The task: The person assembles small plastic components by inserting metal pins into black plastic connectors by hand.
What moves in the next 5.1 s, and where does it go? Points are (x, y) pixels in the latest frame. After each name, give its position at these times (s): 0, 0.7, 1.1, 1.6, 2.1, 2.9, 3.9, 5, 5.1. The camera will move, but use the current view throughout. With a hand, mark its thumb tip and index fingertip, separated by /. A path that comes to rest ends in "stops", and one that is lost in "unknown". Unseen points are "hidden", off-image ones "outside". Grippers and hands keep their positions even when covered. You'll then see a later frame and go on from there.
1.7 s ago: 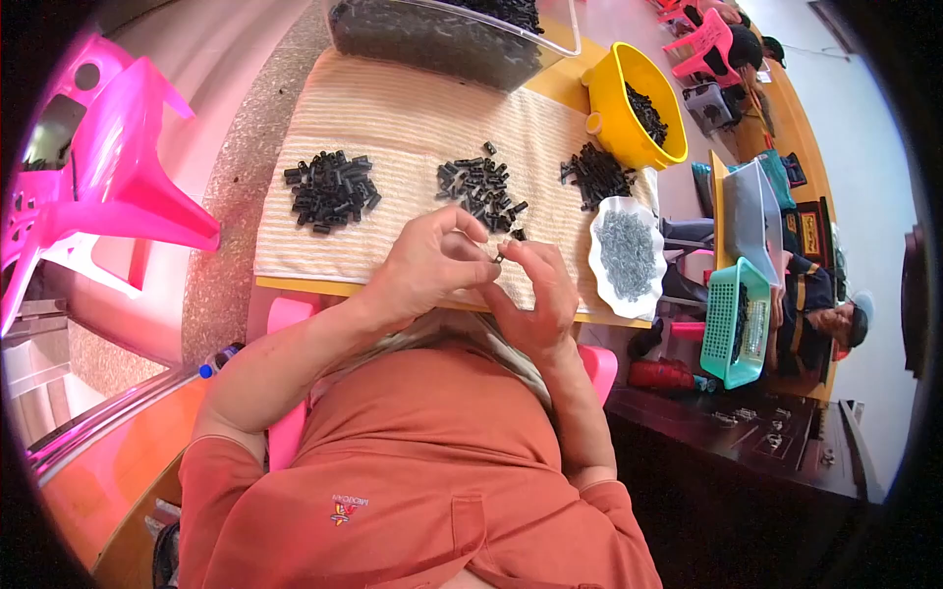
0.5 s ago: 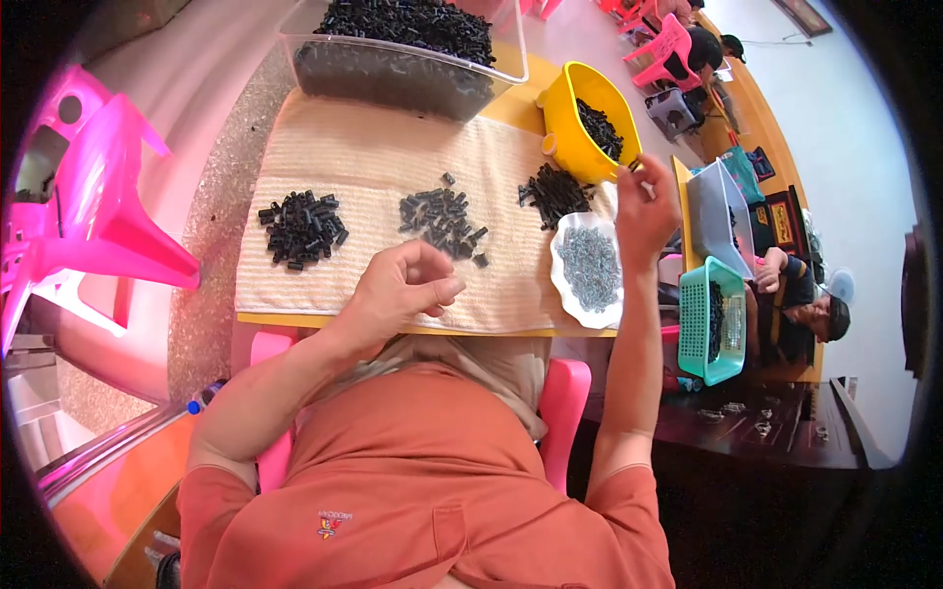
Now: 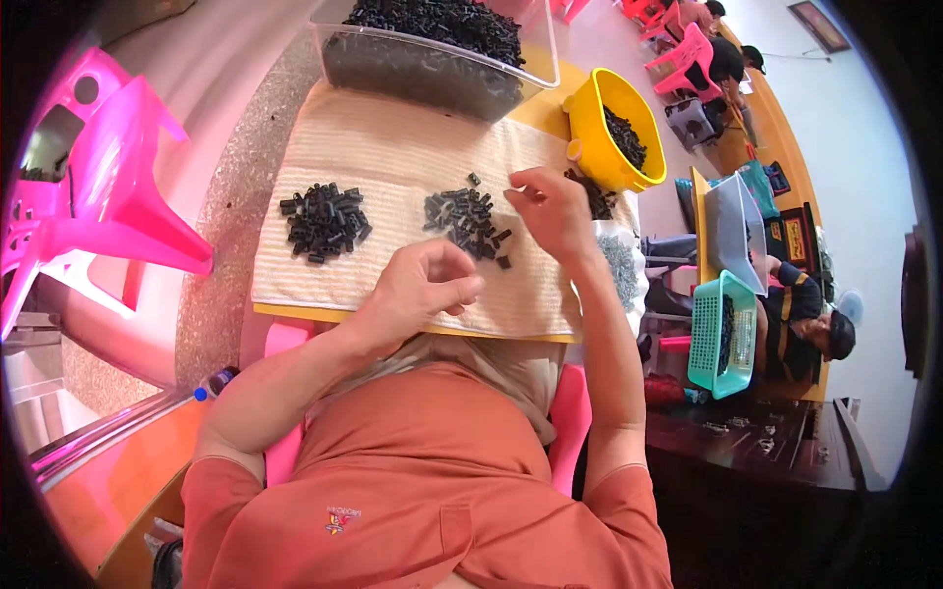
small black plastic connector piece: (473, 180) (478, 232) (480, 264) (482, 273) (477, 273) (482, 280) hidden hidden hidden
left hand: (480, 282)/(473, 279) (463, 251)/(459, 240) (473, 267)/(476, 262) (477, 278)/(473, 274) (478, 285)/(471, 269) (480, 287)/(480, 275) stops
right hand: (511, 195)/(517, 180) (493, 217)/(483, 204) (480, 272)/(480, 265) (488, 273)/(482, 267) (471, 295)/(483, 270) (491, 303)/(504, 286) (585, 302)/(599, 285) (577, 302)/(592, 287) (576, 303)/(592, 289)

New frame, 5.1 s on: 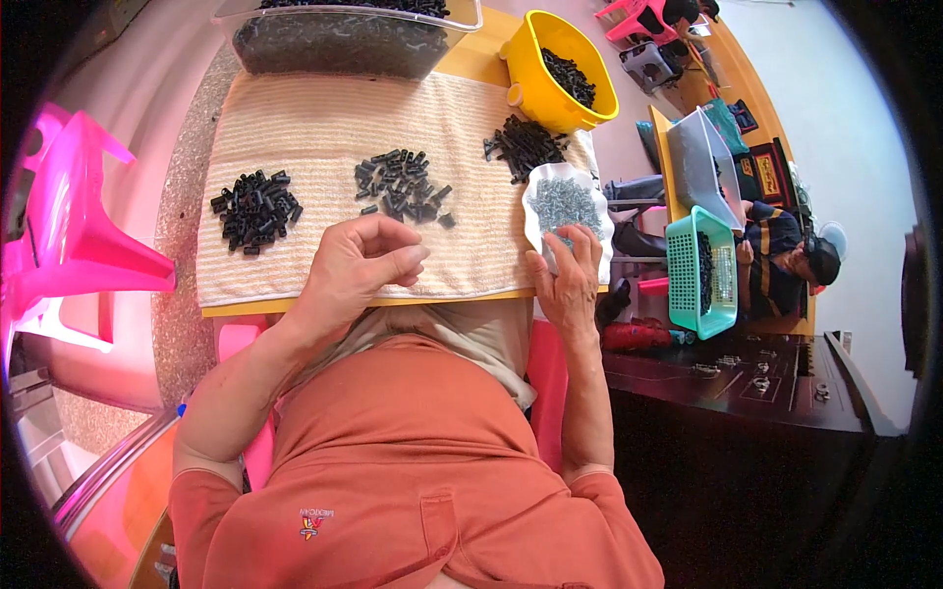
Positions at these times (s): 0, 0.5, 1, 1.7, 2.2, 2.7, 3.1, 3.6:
right hand: (535, 254)/(550, 237) (534, 258)/(550, 242) (534, 258)/(546, 242) (531, 258)/(550, 234) (530, 256)/(545, 238) (529, 255)/(544, 238) (537, 265)/(544, 250) (545, 264)/(548, 257)

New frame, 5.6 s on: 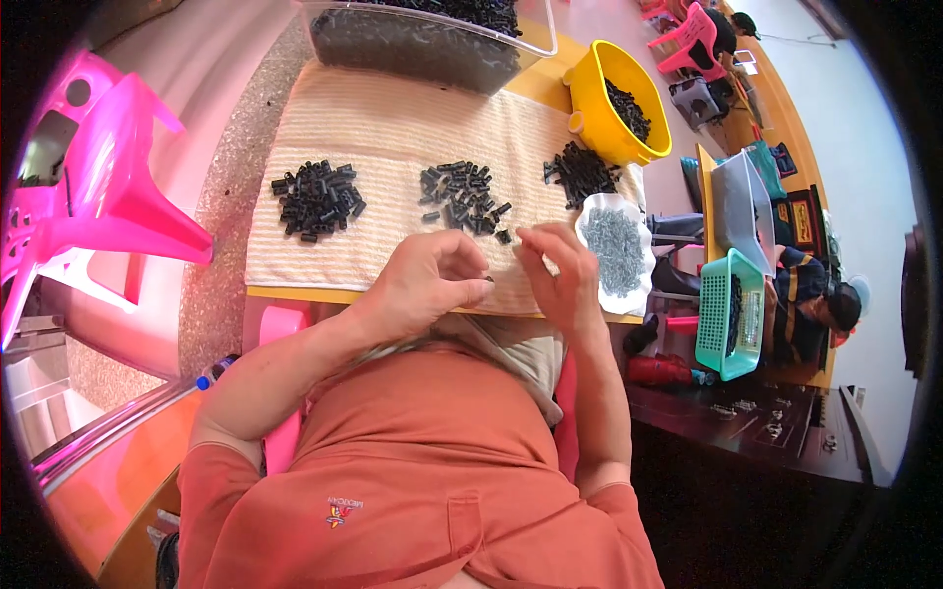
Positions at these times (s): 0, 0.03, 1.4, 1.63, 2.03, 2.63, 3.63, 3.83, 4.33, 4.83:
small black plastic connector piece: hidden hidden hidden hidden (523, 227) (513, 241) (495, 260) (492, 263) (493, 276) (486, 273)
right hand: (519, 252)/(518, 235) (521, 242)/(520, 226) (501, 220)/(494, 209) (513, 223)/(504, 204) (525, 231)/(523, 218) (512, 249)/(515, 236) (497, 263)/(496, 252) (493, 269)/(494, 258) (495, 284)/(497, 279) (487, 277)/(487, 272)

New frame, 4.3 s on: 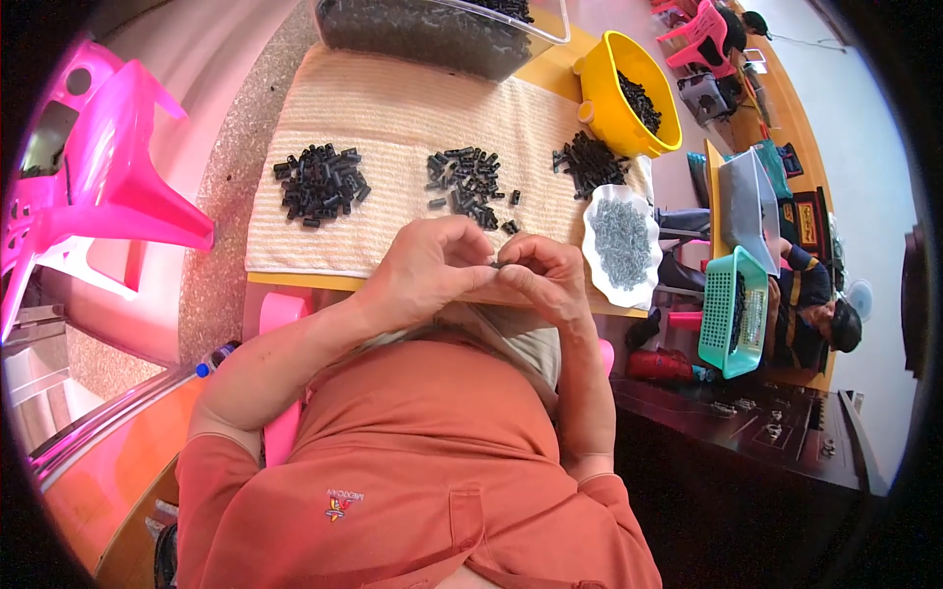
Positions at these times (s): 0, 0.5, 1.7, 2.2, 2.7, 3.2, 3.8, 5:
small black plastic connector piece: (494, 265) (488, 264) (489, 254) (598, 181) (675, 131) hidden hidden hidden
small black plastic connector piece: (500, 265) (492, 262) (492, 251) (600, 179) (676, 130) hidden hidden hidden
left hand: (488, 271)/(483, 261) (485, 270)/(479, 257) (483, 261)/(478, 241) (484, 267)/(479, 243) (486, 254)/(478, 246) (484, 247)/(479, 242) (484, 245)/(478, 241) (482, 241)/(484, 236)
right hand: (501, 273)/(504, 268) (493, 266)/(493, 261) (479, 272)/(495, 244) (482, 275)/(493, 253) (656, 137)/(677, 122) (517, 184)/(518, 167) (508, 173)/(500, 160) (483, 255)/(499, 243)

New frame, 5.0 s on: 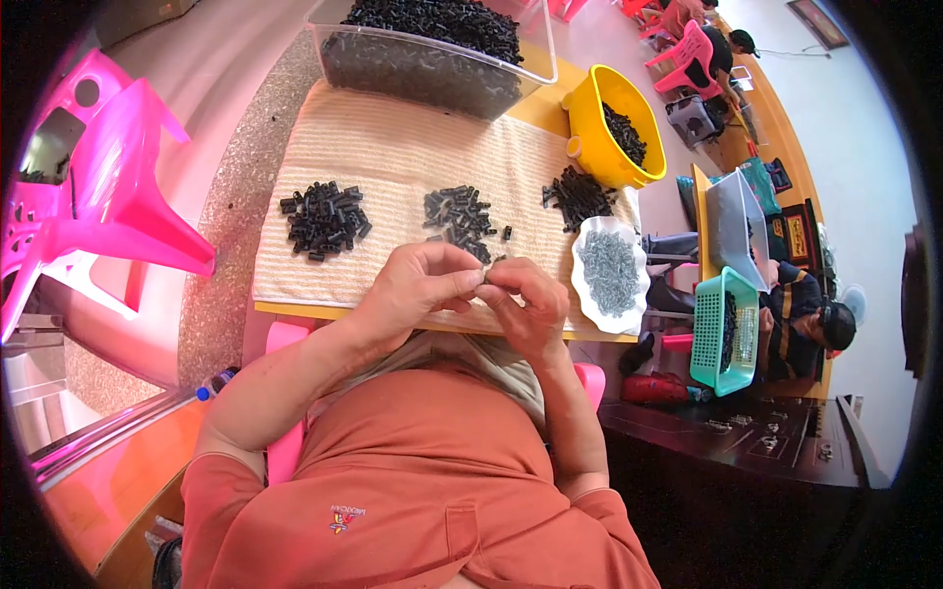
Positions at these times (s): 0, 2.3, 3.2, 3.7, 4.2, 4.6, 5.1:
right hand: (477, 288)/(492, 276) (569, 268)/(581, 258) (573, 299)/(588, 286) (573, 296)/(589, 281) (570, 293)/(585, 285) stops

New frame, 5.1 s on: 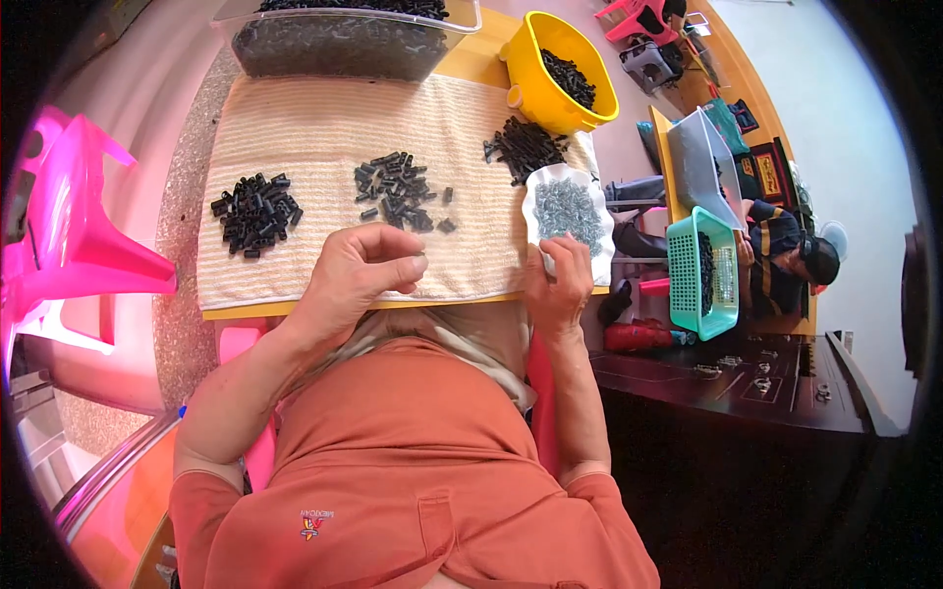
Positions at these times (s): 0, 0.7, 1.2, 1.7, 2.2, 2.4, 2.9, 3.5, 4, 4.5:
small black plastic connector piece: hidden (431, 261) (439, 281) (437, 275) (435, 268) (435, 265) (433, 263) (430, 262) stops
tiny silver metal pin: (536, 246) (512, 244) (444, 278) hidden hidden hidden hidden hidden hidden hidden
small black plastic connector piece: (448, 194) (448, 194) (448, 194) (448, 194) (448, 194) (448, 194) (468, 205) (449, 201) stops
left hand: (420, 263)/(419, 250) (427, 271)/(428, 261) (437, 288)/(440, 280) (439, 291)/(436, 283) (433, 277)/(425, 262) (432, 275)/(423, 260) (431, 273)/(422, 260) (429, 270)/(420, 259) stops
right hand: (535, 247)/(543, 243) (522, 253)/(524, 246) (450, 283)/(452, 281) (448, 291)/(446, 285) (469, 211)/(467, 197) (463, 197)/(460, 183) (455, 207)/(457, 194) (440, 199)/(445, 188) (449, 198)/(446, 181) (462, 218)/(461, 203)

